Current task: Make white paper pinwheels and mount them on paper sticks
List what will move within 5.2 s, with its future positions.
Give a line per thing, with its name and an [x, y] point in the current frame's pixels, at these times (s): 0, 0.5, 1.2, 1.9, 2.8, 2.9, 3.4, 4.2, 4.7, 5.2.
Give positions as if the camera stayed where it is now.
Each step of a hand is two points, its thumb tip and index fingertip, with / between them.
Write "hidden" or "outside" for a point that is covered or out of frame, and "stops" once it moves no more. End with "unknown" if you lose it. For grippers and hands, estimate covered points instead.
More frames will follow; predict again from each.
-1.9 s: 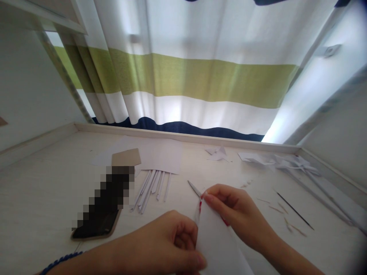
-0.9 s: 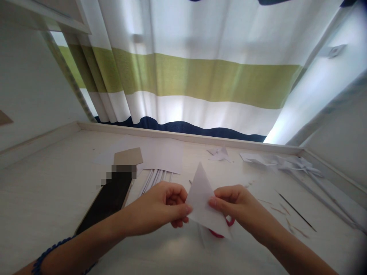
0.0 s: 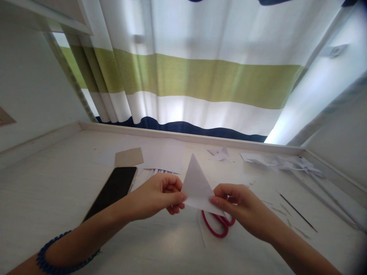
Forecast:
white paper square: [198, 189] [198, 189] [195, 181] [191, 194] [204, 220] [202, 221] [212, 216] [201, 215] [203, 209] [200, 220]
left hand: [191, 200]/[183, 200] [191, 201]/[183, 201] [188, 194]/[181, 194] [185, 183]/[180, 156] [202, 214]/[200, 224] [202, 212]/[201, 224] [202, 212]/[198, 218] [195, 194]/[202, 193] [198, 203]/[201, 189] [201, 209]/[206, 212]
right hand: [210, 199]/[218, 210] [211, 200]/[218, 212] [214, 198]/[210, 202] [215, 203]/[214, 215] [216, 217]/[209, 208] [219, 222]/[208, 211] [212, 215]/[215, 178] [224, 208]/[212, 203] [223, 214]/[211, 199] [210, 213]/[210, 217]

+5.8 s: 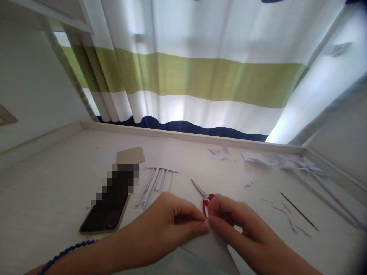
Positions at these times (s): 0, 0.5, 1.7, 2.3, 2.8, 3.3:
white paper square: [209, 246] [207, 243] [201, 210] [185, 181] [181, 170] [200, 192]
red-handled scissors: [207, 202] [207, 202] [207, 202] [213, 203] [233, 179] [251, 168]
left hand: [210, 226]/[210, 232] [210, 225]/[210, 231] [200, 203]/[203, 207] [187, 180]/[185, 181] [186, 170]/[172, 166] [208, 195]/[202, 187]
right hand: [209, 220]/[211, 230] [209, 214]/[209, 224] [209, 205]/[207, 213] [227, 216]/[224, 215] [219, 199]/[216, 187] [218, 186]/[224, 176]

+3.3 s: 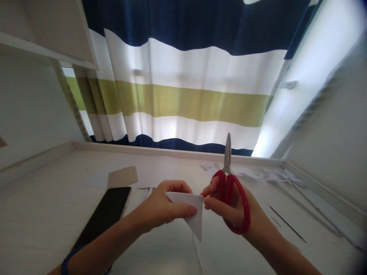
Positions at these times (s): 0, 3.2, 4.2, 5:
white paper square: [191, 209] [164, 199] [166, 198] [181, 189]
red-handled scissors: [228, 185] hidden hidden [197, 212]
left hand: [198, 212]/[192, 205] [182, 193]/[183, 210] [184, 194]/[189, 208] [178, 178]/[194, 179]

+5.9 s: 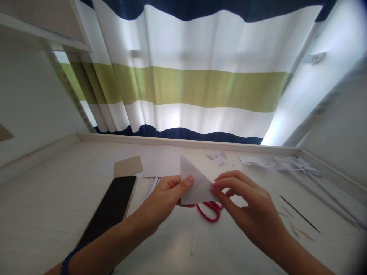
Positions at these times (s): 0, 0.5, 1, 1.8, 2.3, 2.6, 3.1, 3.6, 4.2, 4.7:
white paper square: [196, 186] [195, 183] [203, 193] [209, 183] [201, 180] [194, 195] [187, 249] [174, 254] [183, 255] [186, 259]
red-handled scissors: [209, 210] [209, 210] [209, 210] [209, 210] [209, 210] [209, 210] [196, 200] [213, 194] [213, 193] [219, 194]
left hand: [196, 175]/[206, 186] [196, 177]/[208, 183] [207, 202]/[216, 189] [201, 190]/[207, 189] [192, 185]/[196, 183] [180, 176]/[176, 151] outside/[187, 233] outside/[171, 237] outside/[187, 225] outside/[192, 231]
right hand: [218, 193]/[213, 190] [216, 205]/[203, 195] [214, 208]/[224, 210] [226, 170]/[224, 176] [219, 173]/[215, 179] [207, 183]/[206, 191] [205, 226]/[194, 211] [220, 240]/[207, 226] [236, 199]/[224, 192] [228, 203]/[226, 199]

